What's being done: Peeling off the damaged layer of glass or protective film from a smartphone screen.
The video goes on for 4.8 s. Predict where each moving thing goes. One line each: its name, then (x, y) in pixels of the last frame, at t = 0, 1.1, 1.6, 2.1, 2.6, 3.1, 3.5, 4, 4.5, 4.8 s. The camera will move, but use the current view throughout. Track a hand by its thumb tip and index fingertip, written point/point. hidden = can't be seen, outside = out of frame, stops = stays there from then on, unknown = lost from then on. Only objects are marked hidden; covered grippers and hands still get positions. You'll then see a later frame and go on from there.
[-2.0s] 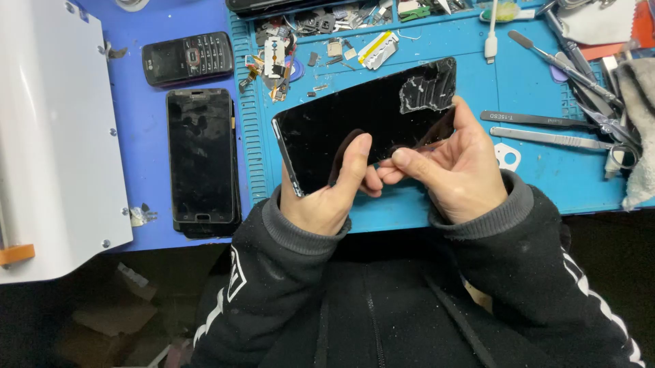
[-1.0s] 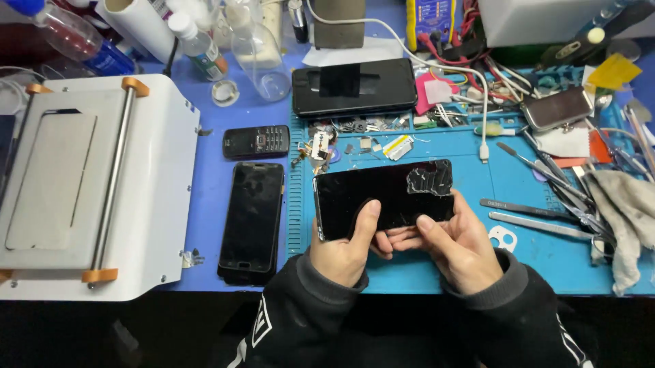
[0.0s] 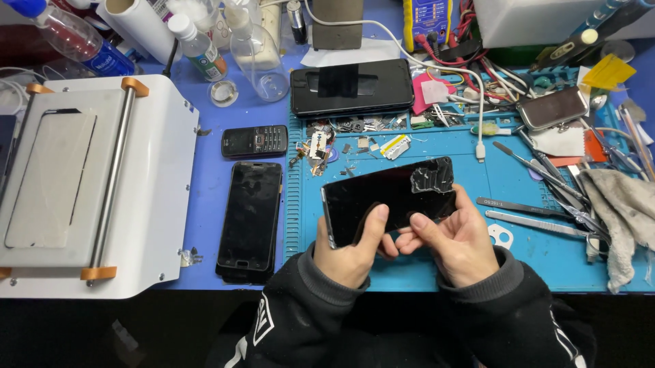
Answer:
black smartphone with cracked screen: (389, 199) (379, 197) (367, 200) (360, 201) (365, 205) (363, 205) (366, 206) (364, 208) (354, 206) (346, 219)
left hand: (385, 210)/(391, 218) (374, 204)/(378, 207) (361, 208)/(370, 205) (356, 209)/(364, 207) (361, 213)/(363, 204) (364, 216)/(367, 209) (362, 215)/(362, 204) (358, 217)/(363, 214) (344, 206)/(359, 208) (390, 237)/(389, 233)
right hand: (417, 220)/(423, 190) (416, 223)/(415, 188) (424, 218)/(407, 202) (439, 213)/(425, 192) (446, 210)/(433, 191) (436, 214)/(425, 191) (457, 203)/(437, 192) (467, 199)/(448, 188) (428, 216)/(401, 216) (417, 223)/(400, 234)

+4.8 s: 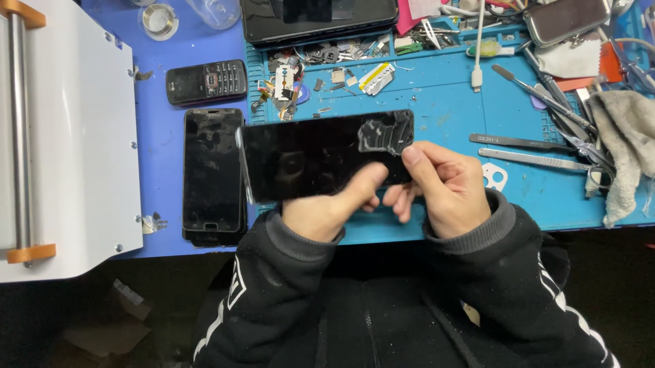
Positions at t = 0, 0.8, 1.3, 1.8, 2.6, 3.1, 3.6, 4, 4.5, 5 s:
black smartphone with cracked screen: (326, 155) (341, 148) (330, 128) (362, 126) (368, 131) (373, 130) (373, 131) (376, 130) (374, 134) (371, 139)
left hand: (379, 173)/(378, 169) (358, 158)/(355, 149) (348, 149)/(360, 174) (356, 148)/(359, 173) (357, 147)/(358, 177) (362, 153)/(362, 176) (362, 152)/(367, 169) (363, 149)/(363, 172) (360, 148)/(360, 174) (356, 146)/(359, 173)
right hand: (411, 154)/(392, 167) (413, 157)/(404, 141) (413, 153)/(389, 147) (382, 169)/(372, 143) (396, 165)/(384, 129) (386, 168)/(375, 142) (383, 174)/(375, 141) (387, 173)/(379, 147) (397, 170)/(388, 142) (378, 179)/(371, 141)

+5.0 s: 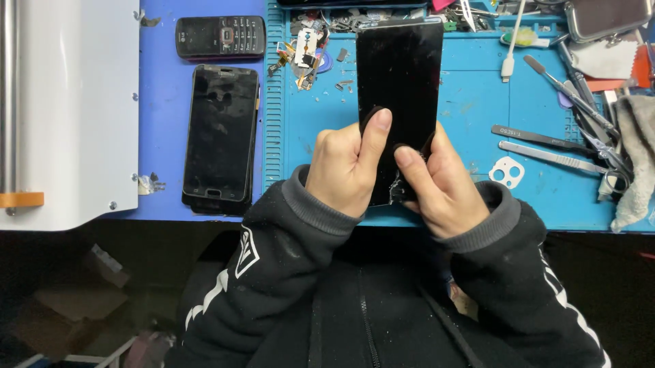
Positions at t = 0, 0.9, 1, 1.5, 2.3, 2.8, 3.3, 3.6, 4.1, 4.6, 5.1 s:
black smartphone with cracked screen: (398, 111) (407, 115) (410, 115) (407, 110) (398, 110) (399, 108) (394, 105) (395, 103) (394, 103) (394, 100) (389, 97)
left hand: (385, 116)/(380, 148) (399, 117)/(385, 153) (400, 112)/(402, 154) (398, 110)/(390, 145) (383, 100)/(380, 134) (385, 96)/(379, 138) (378, 97)/(368, 134) (384, 110)/(376, 141) (382, 110)/(371, 146) (380, 106)/(373, 141) (372, 99)/(361, 141)
right hand: (400, 155)/(396, 116) (422, 144)/(407, 114) (411, 150)/(399, 122) (410, 145)/(400, 117) (413, 155)/(402, 99) (418, 150)/(398, 107) (408, 150)/(392, 116) (408, 141)/(393, 137) (425, 137)/(393, 133) (435, 136)/(400, 122) (410, 151)/(398, 107)

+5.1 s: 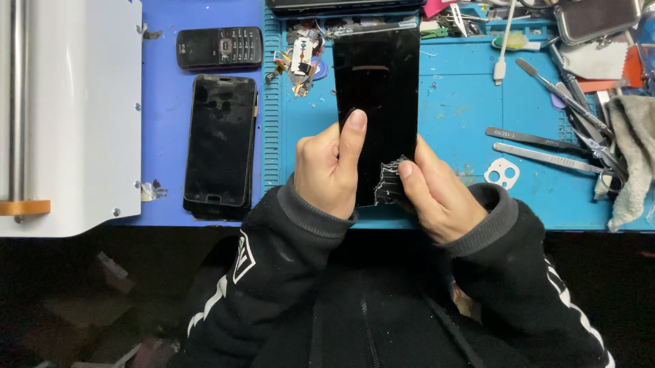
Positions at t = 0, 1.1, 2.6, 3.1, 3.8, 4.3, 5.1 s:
left hand: (361, 115)/(353, 156) (358, 116)/(355, 147) (360, 124)/(357, 148) (372, 115)/(371, 135) (370, 110)/(366, 136) (371, 114)/(379, 122) (361, 122)/(360, 146)
right hand: (401, 165)/(387, 122) (400, 166)/(382, 136) (402, 165)/(385, 158) (407, 146)/(385, 145) (407, 152)/(385, 137) (407, 150)/(388, 135) (397, 174)/(386, 133)

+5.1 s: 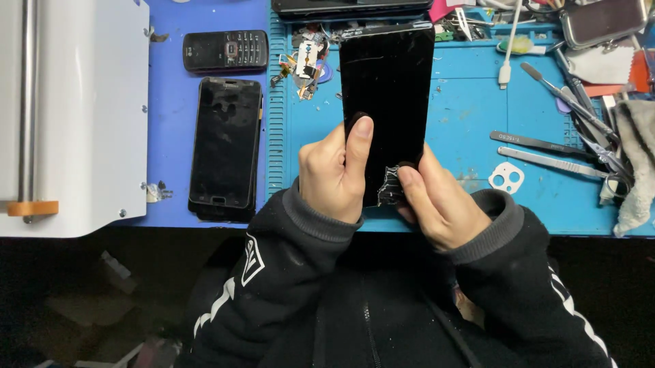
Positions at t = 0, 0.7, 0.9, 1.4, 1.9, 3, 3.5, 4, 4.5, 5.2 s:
black smartphone with cracked screen: (386, 114) (377, 111) (376, 109) (364, 104) (373, 108) (373, 105) (362, 103) (343, 113) (330, 121) (330, 125)
left hand: (367, 121)/(365, 146) (359, 118)/(355, 153) (359, 118)/(358, 151) (350, 115)/(356, 136) (358, 121)/(356, 145) (362, 123)/(366, 140) (354, 121)/(360, 154) (352, 122)/(398, 107) (324, 119)/(377, 118) (342, 125)/(375, 116)
right hand: (401, 175)/(390, 133) (404, 169)/(383, 152) (411, 168)/(384, 146) (404, 168)/(397, 164) (404, 165)/(401, 164) (406, 154)/(398, 165) (425, 151)/(404, 160) (407, 157)/(389, 158) (403, 175)/(390, 174) (405, 172)/(390, 173)

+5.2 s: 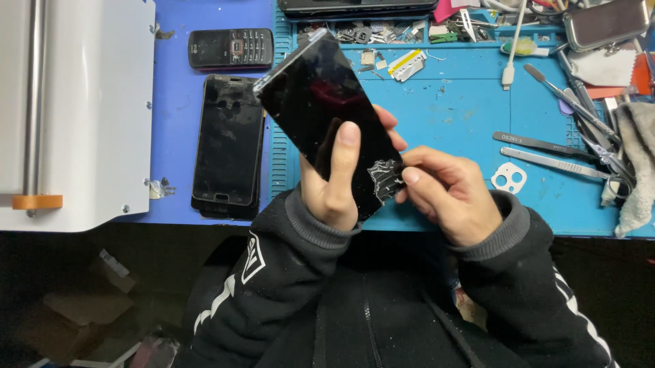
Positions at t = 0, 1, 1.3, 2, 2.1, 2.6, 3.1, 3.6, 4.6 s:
black smartphone with cracked screen: (334, 125) (336, 126) (348, 129) (335, 124) (312, 120) (327, 125) stops
left hand: (346, 125)/(379, 116) (365, 132)/(381, 120) (383, 139)/(398, 131) (361, 124)/(387, 122) (334, 111)/(357, 104) (355, 124)/(373, 118) (355, 131)/(372, 120) (362, 131)/(377, 118) (357, 127)/(373, 114)
right hand: (409, 172)/(393, 173) (413, 173)/(392, 179) (408, 158)/(402, 170) (404, 167)/(393, 167) (402, 177)/(387, 162) (400, 167)/(394, 170) (395, 168)/(392, 177) (402, 155)/(396, 168) (409, 160)/(388, 156)

